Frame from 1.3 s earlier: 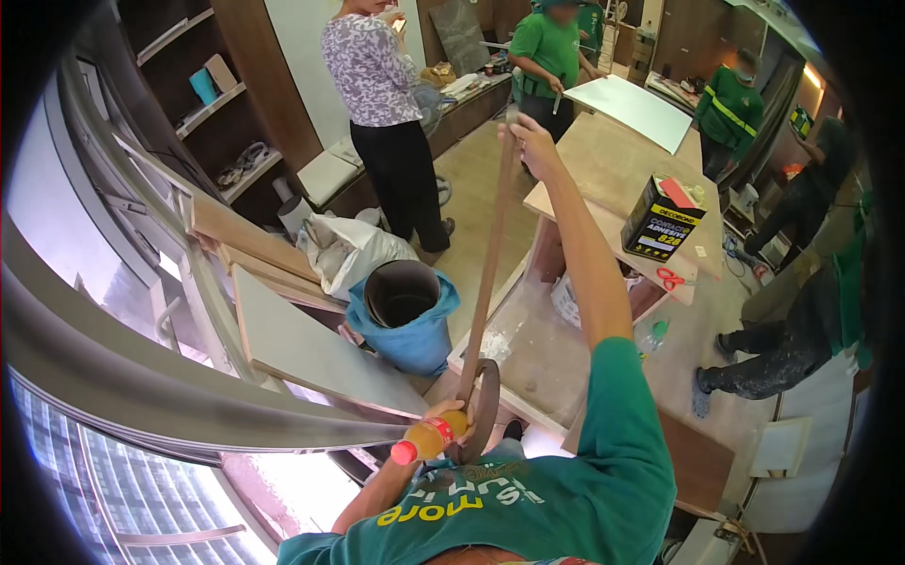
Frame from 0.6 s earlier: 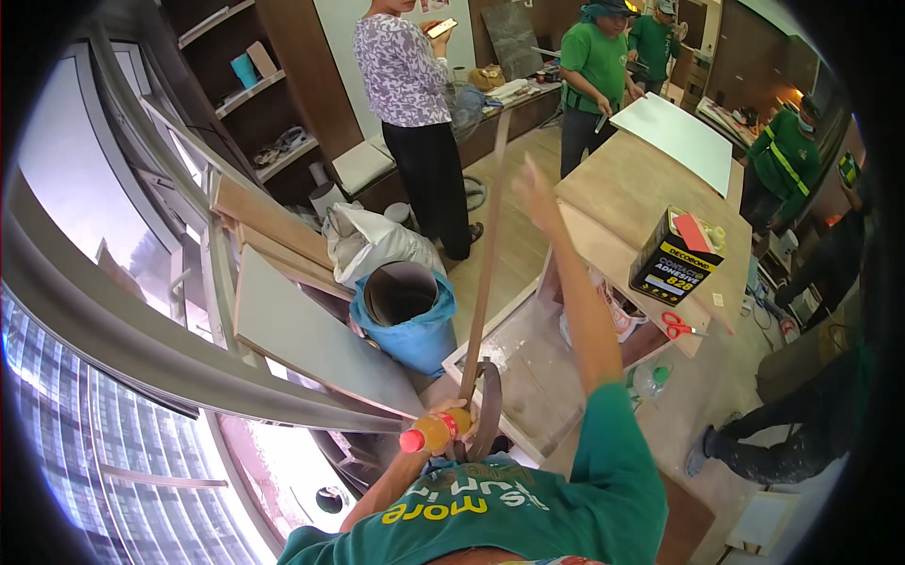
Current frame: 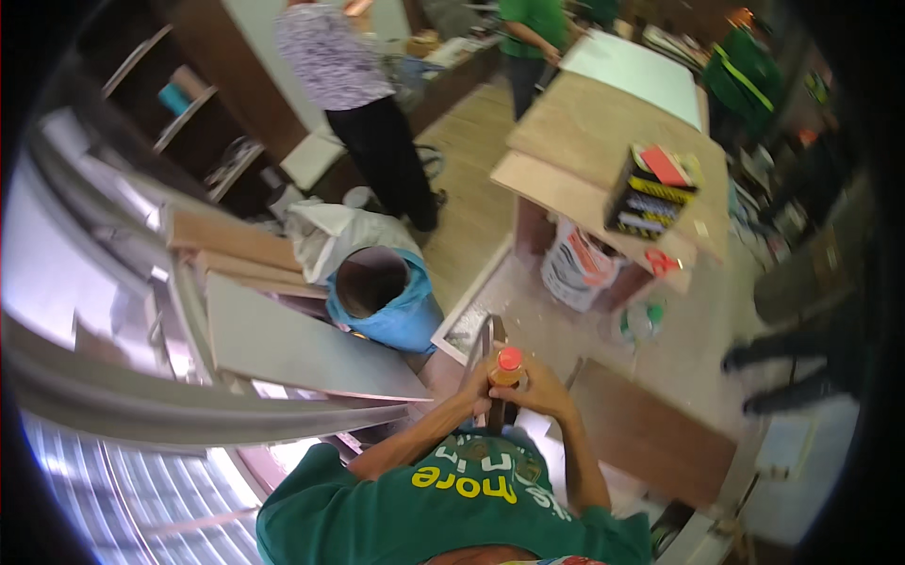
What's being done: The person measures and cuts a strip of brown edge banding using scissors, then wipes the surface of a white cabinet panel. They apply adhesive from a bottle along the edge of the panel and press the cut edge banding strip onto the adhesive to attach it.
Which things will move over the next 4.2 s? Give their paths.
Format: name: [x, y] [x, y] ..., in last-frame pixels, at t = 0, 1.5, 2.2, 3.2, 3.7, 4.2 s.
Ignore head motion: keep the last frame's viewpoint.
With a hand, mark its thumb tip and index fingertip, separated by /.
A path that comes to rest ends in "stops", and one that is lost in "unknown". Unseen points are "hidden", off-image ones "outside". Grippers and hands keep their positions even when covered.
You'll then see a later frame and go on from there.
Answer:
small glue bottle with red cap: [506, 370] [663, 387] [669, 381] stops
long brown edge banding strip: [488, 346] [586, 386] [599, 379] [586, 407] [584, 446] [609, 457]
coil of brown edge banding: [495, 403] [513, 400] [543, 407] [504, 339] [535, 333] [535, 333]
left hand: [492, 347]/[505, 352] [556, 392]/[551, 405] [586, 398]/[578, 409] [538, 332]/[532, 341] [556, 444]/[548, 443] [533, 424]/[526, 429]
right hand: [492, 394]/[495, 349] [654, 383]/[661, 386] [645, 395]/[647, 399] [624, 448]/[620, 442] [639, 451]/[643, 443] [701, 496]/[703, 493]

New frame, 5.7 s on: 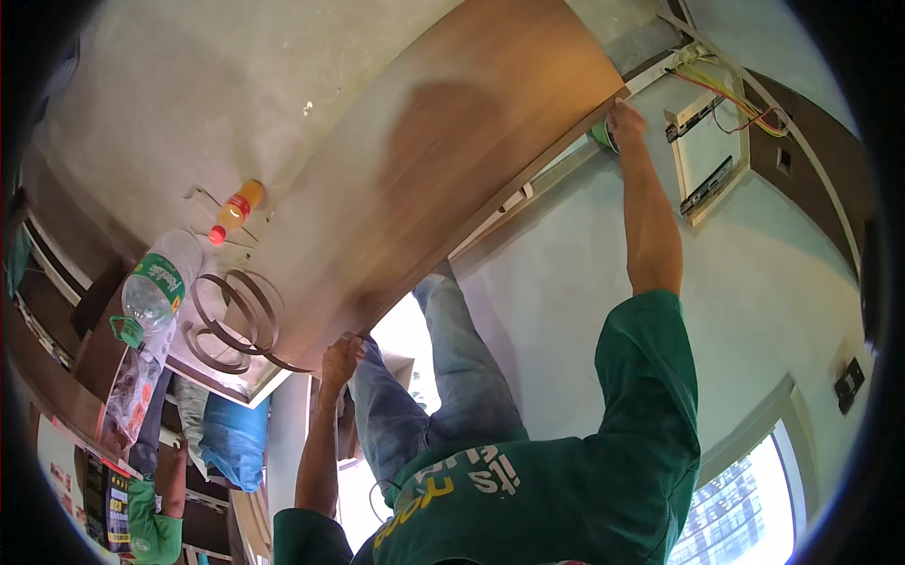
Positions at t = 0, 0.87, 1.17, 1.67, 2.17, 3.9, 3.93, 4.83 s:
long brown edge banding strip: [452, 243] [407, 306] [401, 306] [403, 311] [404, 312] [407, 308] [404, 310] [401, 313]
left hand: [356, 338]/[358, 344] [327, 380]/[331, 379] [320, 379]/[325, 383] [326, 379]/[327, 381] [322, 379]/[324, 380] [320, 379]/[317, 371] [321, 379]/[319, 373] [318, 392]/[321, 392]
right hand: [618, 98]/[616, 98] [643, 87]/[636, 86] [648, 90]/[640, 87] [650, 92]/[637, 94] [653, 93]/[644, 93] [634, 98]/[629, 100] [635, 94]/[628, 97] [639, 101]/[641, 93]

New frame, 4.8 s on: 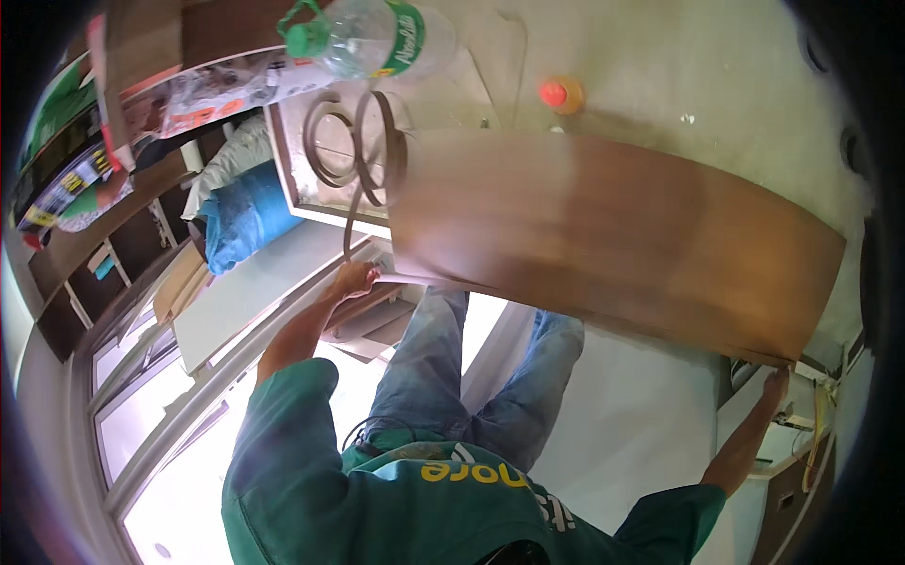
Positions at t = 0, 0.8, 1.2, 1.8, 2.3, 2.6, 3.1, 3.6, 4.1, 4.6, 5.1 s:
red-handled scissors: hidden [124, 114] [124, 114] [124, 114] [156, 65] [176, 48] [330, 342] [469, 372] [463, 385] [262, 330] [256, 330]
long brown edge banding strip: [516, 301] [424, 335] [359, 329] [380, 311] [308, 261] [293, 266] [299, 208] [314, 281] [184, 205] [161, 268] [178, 278]
left hand: [375, 274]/[376, 275] [352, 315]/[361, 309] [333, 320]/[343, 319] [354, 312]/[362, 304] [350, 342]/[365, 334] [329, 341]/[346, 332] [337, 298]/[349, 291] [300, 286]/[316, 284] [195, 233]/[202, 229] [179, 286]/[186, 278] [189, 297]/[181, 259]
right hand: [777, 364]/[782, 360] [704, 329]/[701, 319] [579, 262]/[592, 255] [123, 142]/[126, 119] [148, 85]/[144, 59] [166, 75]/[169, 40] [325, 372]/[346, 359] [461, 385]/[461, 375] [445, 394]/[459, 384] [269, 360]/[283, 351] [260, 356]/[277, 348]

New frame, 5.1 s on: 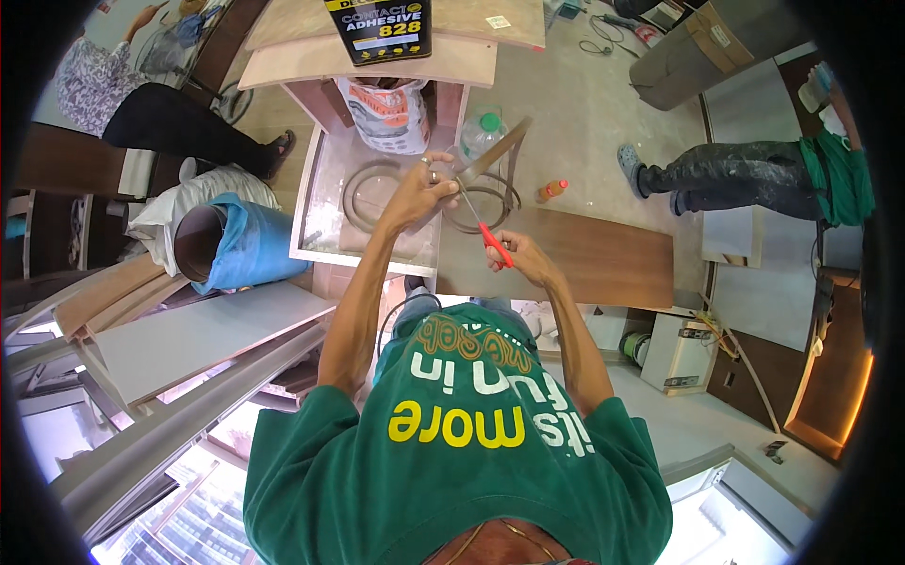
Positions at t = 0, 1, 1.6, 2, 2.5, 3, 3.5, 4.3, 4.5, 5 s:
red-handled scissors: [486, 233] [488, 237] [485, 234] [485, 233] [480, 225] [493, 253] [520, 273] [522, 266] stops
long brown edge banding strip: [478, 165] [476, 192] [480, 195] [485, 193] [485, 198] [449, 182] [445, 182] [446, 173] [438, 174] [433, 171]
left hand: [457, 185]/[453, 162] [454, 202]/[454, 214] [459, 205]/[458, 218] [460, 204]/[459, 216] [462, 208]/[460, 218] [425, 208]/[430, 214] [390, 225]/[395, 229] [400, 212]/[406, 214] [394, 212]/[398, 218] [383, 222]/[386, 224]
right hand: [487, 251]/[491, 252] [491, 259]/[496, 257] [488, 253]/[492, 253] [487, 254]/[491, 254] [481, 244]/[485, 246] [491, 265]/[499, 266] [519, 287]/[527, 286] outside outside [475, 182]/[479, 177]

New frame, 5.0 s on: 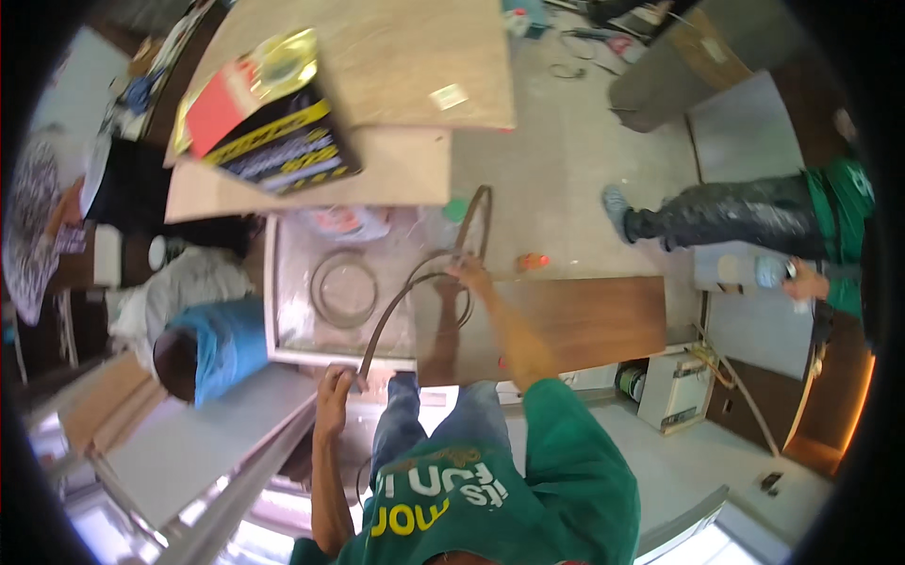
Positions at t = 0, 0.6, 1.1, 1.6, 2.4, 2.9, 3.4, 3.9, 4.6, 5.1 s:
long brown edge banding strip: [396, 301] [285, 369] [292, 396] [299, 416] [393, 427] [437, 426] [382, 413] [323, 424] [315, 411] [205, 408]
shorter brown edge banding strip: [477, 229] [413, 286] [263, 528] [260, 530] hidden hidden outside hidden hidden hidden
left hand: [351, 374]/[355, 372] [140, 392]/[145, 376] [361, 422]/[376, 416] [340, 416]/[353, 409] [376, 431]/[387, 426] [422, 429]/[431, 422] [339, 387]/[339, 363] [276, 413]/[301, 383] [282, 420]/[275, 375] [84, 420]/[64, 383]
right hand: [448, 265]/[453, 257] [489, 300]/[489, 279] [377, 469]/[361, 444] [350, 380]/[391, 305] unknown

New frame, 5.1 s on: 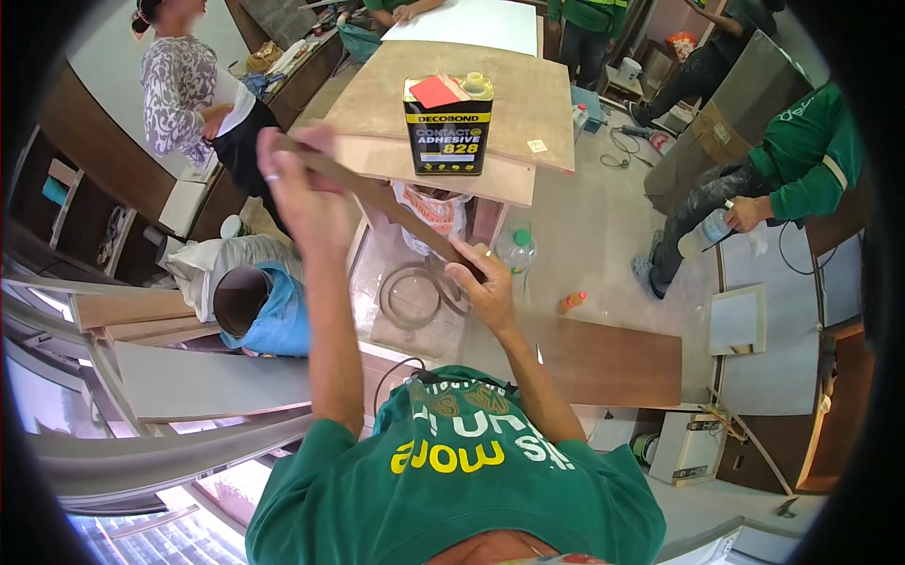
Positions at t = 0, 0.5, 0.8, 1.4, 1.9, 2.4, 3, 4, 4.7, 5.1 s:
long brown edge banding strip: [389, 205] [330, 243] [375, 241] [425, 244] [405, 272] [401, 314] [428, 314] [433, 363] [417, 363] [433, 331]
left hand: [285, 157]/[279, 137] [134, 244]/[132, 235] [225, 297]/[220, 293] [417, 238]/[414, 244] [312, 264]/[304, 276] [283, 320]/[278, 331] [405, 318]/[397, 333] [422, 372]/[426, 385] [411, 373]/[411, 388] [411, 377]/[407, 393]
right hand: [449, 271]/[455, 243] [470, 266]/[465, 248] [456, 252]/[449, 237] [421, 256]/[416, 239] [496, 275]/[488, 279] [518, 299]/[516, 308] [447, 307]/[451, 314] [448, 357]/[440, 351] [425, 373]/[418, 359] [418, 384]/[413, 368]

